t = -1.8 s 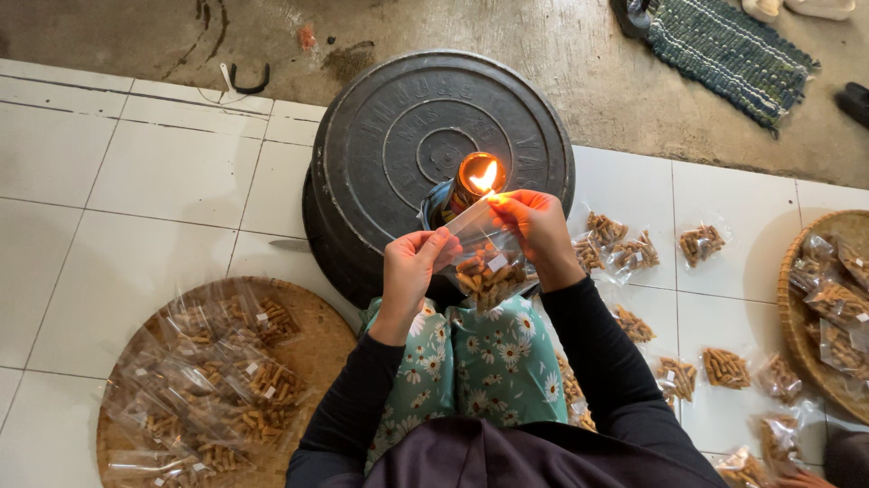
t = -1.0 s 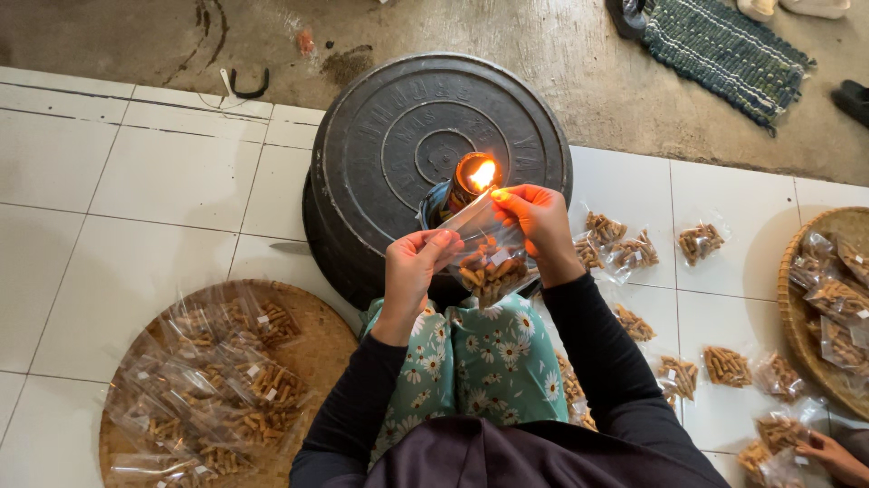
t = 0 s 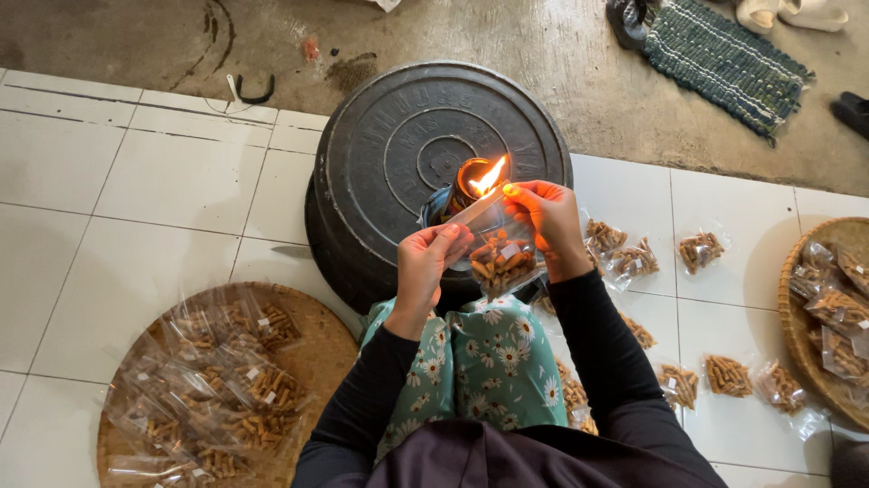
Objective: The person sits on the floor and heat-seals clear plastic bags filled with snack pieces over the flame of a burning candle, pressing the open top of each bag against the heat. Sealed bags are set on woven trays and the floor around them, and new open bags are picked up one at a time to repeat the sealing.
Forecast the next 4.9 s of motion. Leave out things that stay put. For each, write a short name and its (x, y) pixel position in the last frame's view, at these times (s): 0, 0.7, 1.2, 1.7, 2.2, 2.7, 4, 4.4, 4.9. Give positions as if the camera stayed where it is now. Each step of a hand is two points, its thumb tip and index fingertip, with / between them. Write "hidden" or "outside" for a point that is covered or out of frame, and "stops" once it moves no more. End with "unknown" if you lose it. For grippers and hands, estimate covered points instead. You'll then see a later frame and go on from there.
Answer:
clear plastic bag of snack sticks: (497, 249) (502, 241) (512, 236) (518, 233) (525, 230) (528, 229) (527, 229) (517, 231) (503, 236)
left hand: (453, 227)/(461, 227) (456, 218)/(463, 217) (463, 212)/(472, 209) (471, 211)/(477, 212) (476, 208)/(482, 208) (482, 209)/(488, 208) (480, 211)/(485, 211) (469, 215)/(474, 214) (452, 222)/(458, 221)
right hand: (514, 188)/(508, 188) (521, 180)/(517, 179) (532, 175)/(527, 174) (541, 172)/(539, 173) (549, 169)/(548, 171) (556, 169)/(554, 171) (555, 170)/(552, 171) (543, 171)/(540, 173) (525, 175)/(522, 174)

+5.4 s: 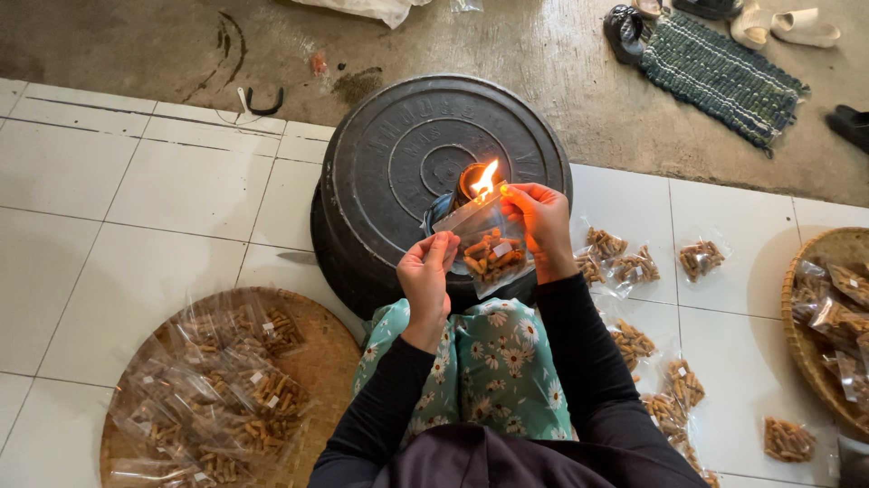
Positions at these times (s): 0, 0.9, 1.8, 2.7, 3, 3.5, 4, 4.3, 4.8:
clear plastic bag of snack sticks: (489, 248) (473, 300) (468, 389) hidden hidden (624, 426) stops
clear plastic bag of snack sticks: hidden hidden hidden hidden (243, 343) (434, 401) (470, 415) (468, 404) (472, 405)
left hand: (440, 236)/(446, 235) (422, 291)/(431, 288) (467, 329)/(467, 323) (259, 355)/(247, 339) (272, 335)/(273, 332) (413, 398)/(427, 398) (464, 402)/(477, 400) (461, 369)/(454, 352) (442, 369)/(435, 349)
right hand: (511, 188)/(506, 187) (515, 253)/(509, 248) (492, 329)/(476, 318) (666, 330)/(650, 316) (599, 328)/(586, 310) (432, 359)/(426, 333) (487, 389)/(471, 364) (497, 367)/(491, 353) (521, 354)/(529, 348)

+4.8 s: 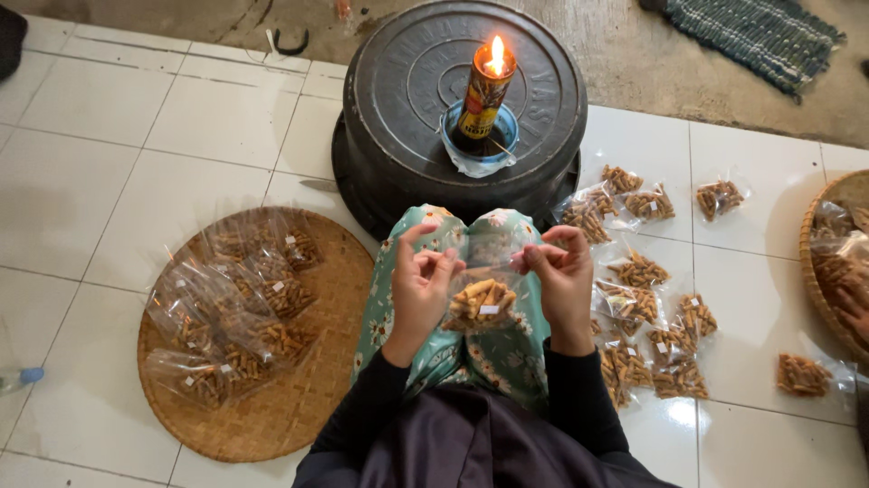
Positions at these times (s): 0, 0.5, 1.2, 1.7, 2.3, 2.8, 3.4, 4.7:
clear plastic bag of snack sticks: (481, 291) (485, 290) (490, 290) (488, 293) (488, 302) (486, 302) (498, 197) (498, 163)
left hand: (453, 253)/(446, 234) (463, 263)/(466, 238) (484, 253)/(482, 249) (484, 257)/(480, 255) (457, 274)/(449, 274) (481, 270)/(472, 274) (491, 149)/(487, 153) (450, 138)/(460, 143)
right hand: (530, 248)/(537, 244) (518, 266)/(520, 239) (510, 257)/(511, 249) (491, 258)/(494, 254) (507, 265)/(512, 263) (507, 263)/(512, 262) (529, 142)/(520, 144) (514, 100)/(508, 110)

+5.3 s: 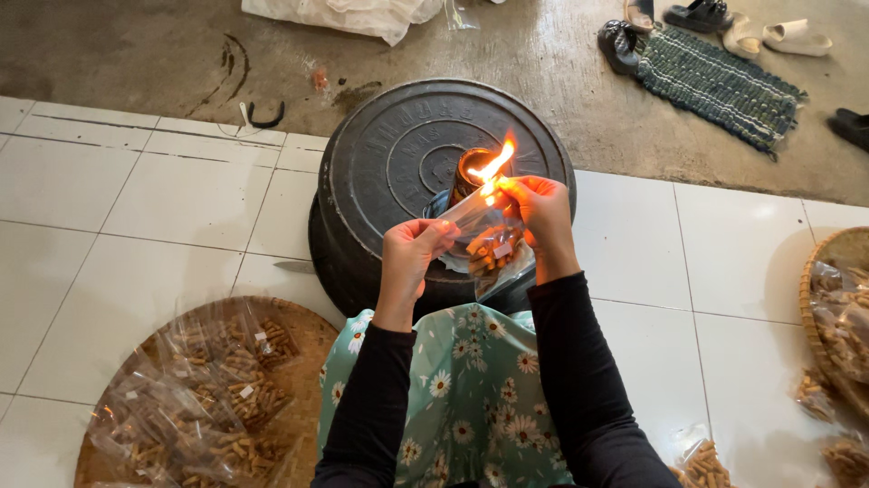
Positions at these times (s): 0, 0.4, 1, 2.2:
clear plastic bag of snack sticks: (493, 244) (495, 237) (502, 231) (525, 220)
left hand: (443, 221)/(449, 226) (442, 216)/(450, 220) (450, 209)/(455, 211) (479, 195)/(483, 196)
right hand: (506, 180)/(499, 187) (513, 177)/(506, 180) (523, 169)/(519, 174) (553, 164)/(550, 168)

